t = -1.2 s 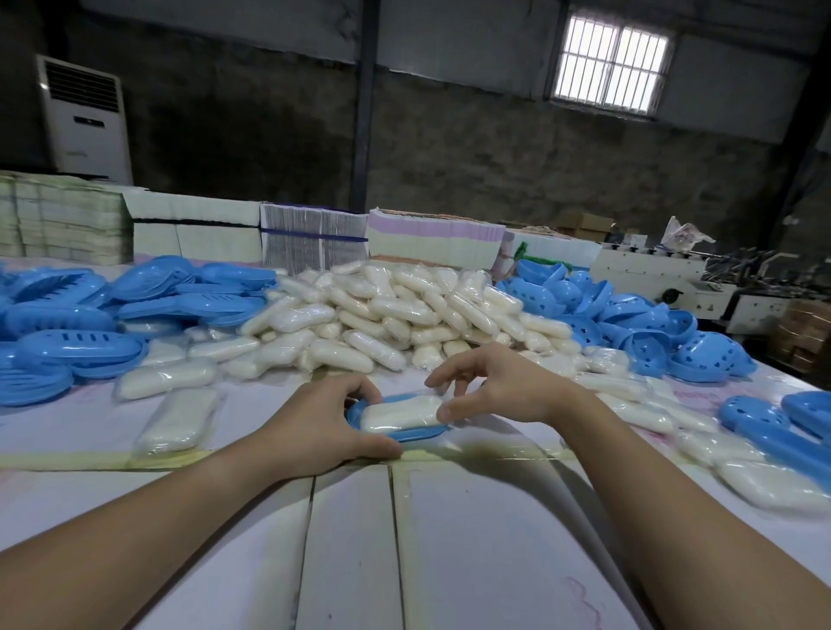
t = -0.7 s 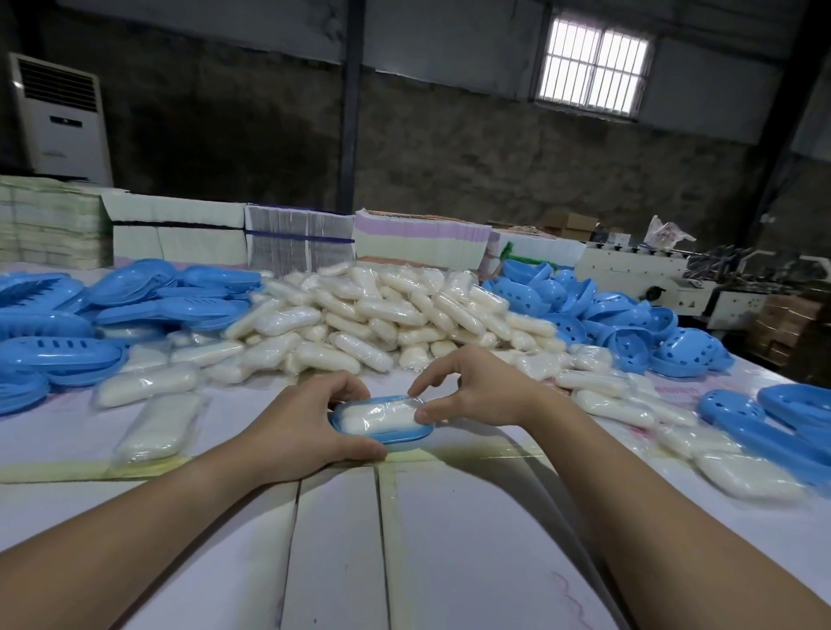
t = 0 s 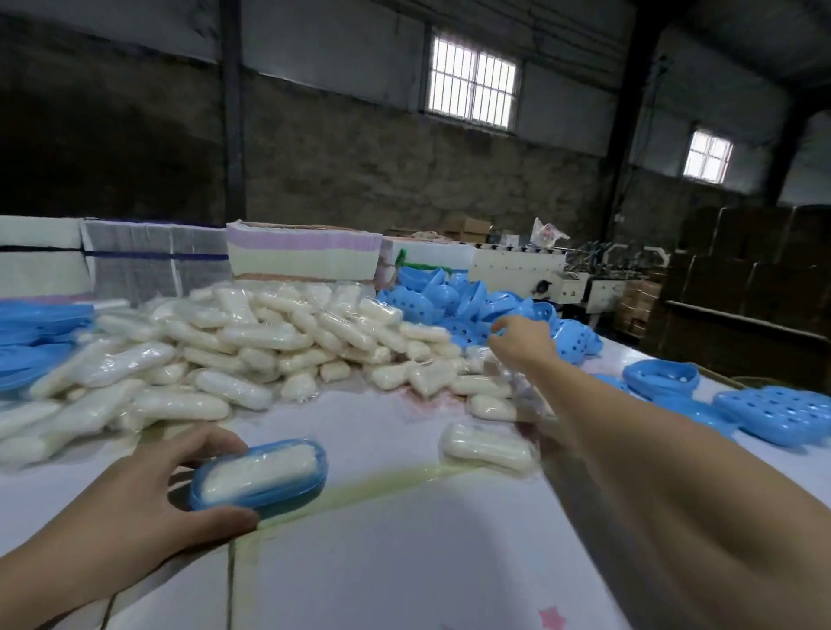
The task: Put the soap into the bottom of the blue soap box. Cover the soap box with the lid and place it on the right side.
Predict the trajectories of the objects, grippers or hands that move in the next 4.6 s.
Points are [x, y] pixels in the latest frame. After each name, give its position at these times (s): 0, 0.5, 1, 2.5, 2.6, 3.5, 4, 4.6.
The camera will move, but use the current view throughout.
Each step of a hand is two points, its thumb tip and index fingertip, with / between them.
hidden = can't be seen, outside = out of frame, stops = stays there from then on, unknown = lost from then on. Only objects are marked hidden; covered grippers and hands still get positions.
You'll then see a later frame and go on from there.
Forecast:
blue slotted soap box bottom: [261, 487] hidden hidden hidden hidden [248, 491] [250, 458] [254, 446]
blue soap box lid with heart holes: hidden hidden hidden [244, 464] [244, 464] [248, 457] [249, 428] [256, 402]

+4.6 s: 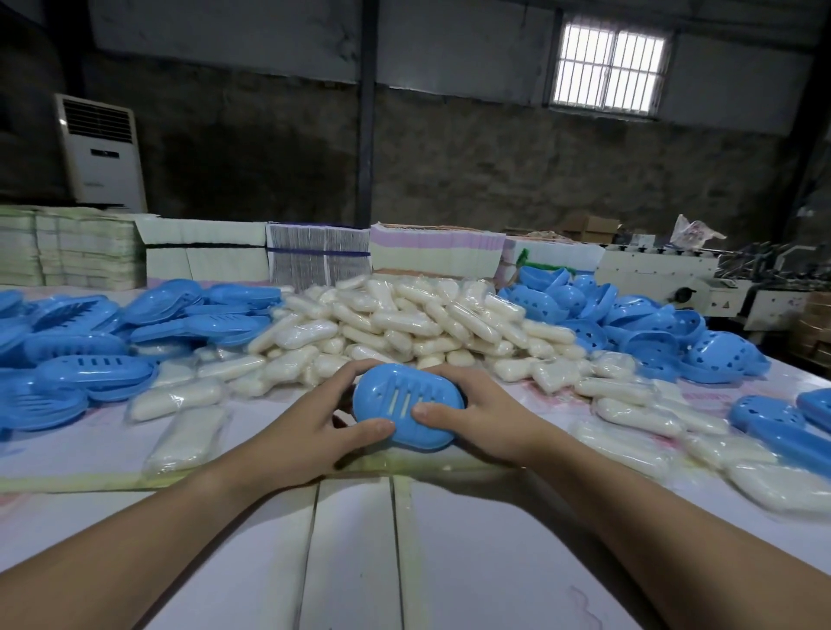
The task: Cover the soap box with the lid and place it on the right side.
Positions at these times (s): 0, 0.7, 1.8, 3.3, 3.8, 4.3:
blue slotted soap box bottom: [408, 407] [411, 417] [414, 466] [401, 415] [422, 408] outside
blue soap box lid with heart holes: [410, 372] [415, 391] [410, 434] [401, 432] [422, 434] outside
left hand: [393, 424]/[397, 371] [395, 440]/[397, 402] [381, 462]/[406, 389] [393, 450]/[394, 413] [415, 448]/[406, 404] unknown
right hand: [411, 409]/[407, 389] [412, 437]/[406, 379] [400, 442]/[388, 394] [404, 448]/[379, 394] [415, 418]/[397, 383] [812, 365]/[829, 351]

